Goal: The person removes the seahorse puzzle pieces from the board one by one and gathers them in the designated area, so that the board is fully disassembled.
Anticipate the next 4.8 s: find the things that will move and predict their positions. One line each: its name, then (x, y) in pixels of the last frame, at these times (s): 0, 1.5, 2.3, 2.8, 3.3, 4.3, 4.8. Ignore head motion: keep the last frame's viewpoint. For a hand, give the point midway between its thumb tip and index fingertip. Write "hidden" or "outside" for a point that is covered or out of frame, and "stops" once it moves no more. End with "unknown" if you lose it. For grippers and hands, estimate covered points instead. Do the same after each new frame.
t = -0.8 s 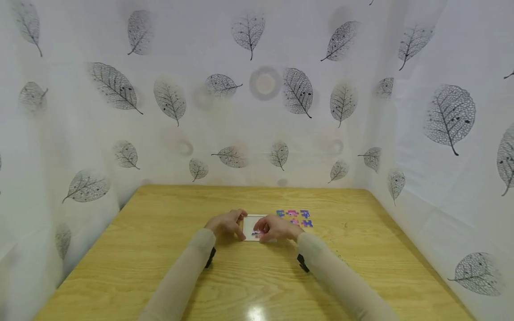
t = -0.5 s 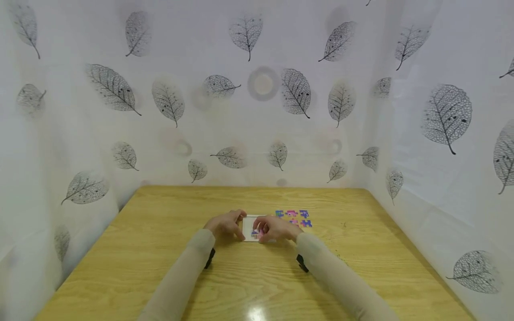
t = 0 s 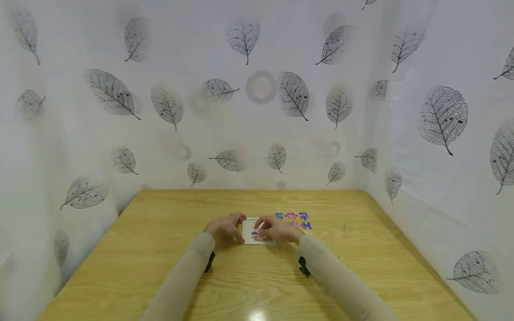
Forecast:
pink and blue puzzle piece: (258, 235) (282, 231) (294, 237) stops
right hand: (257, 233) (282, 230) (295, 236) stops

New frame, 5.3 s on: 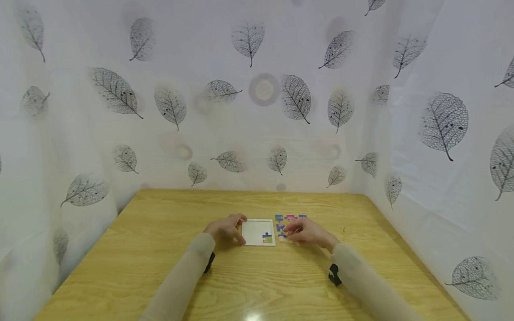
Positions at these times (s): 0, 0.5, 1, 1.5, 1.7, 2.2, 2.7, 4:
yellow and blue corner puzzle piece: (267, 238) (267, 238) (267, 237) (267, 236) (266, 236) (272, 230) (284, 230) hidden
right hand: (287, 236) (272, 236) (266, 239) (265, 240) (265, 239) (268, 232) (284, 232) unknown

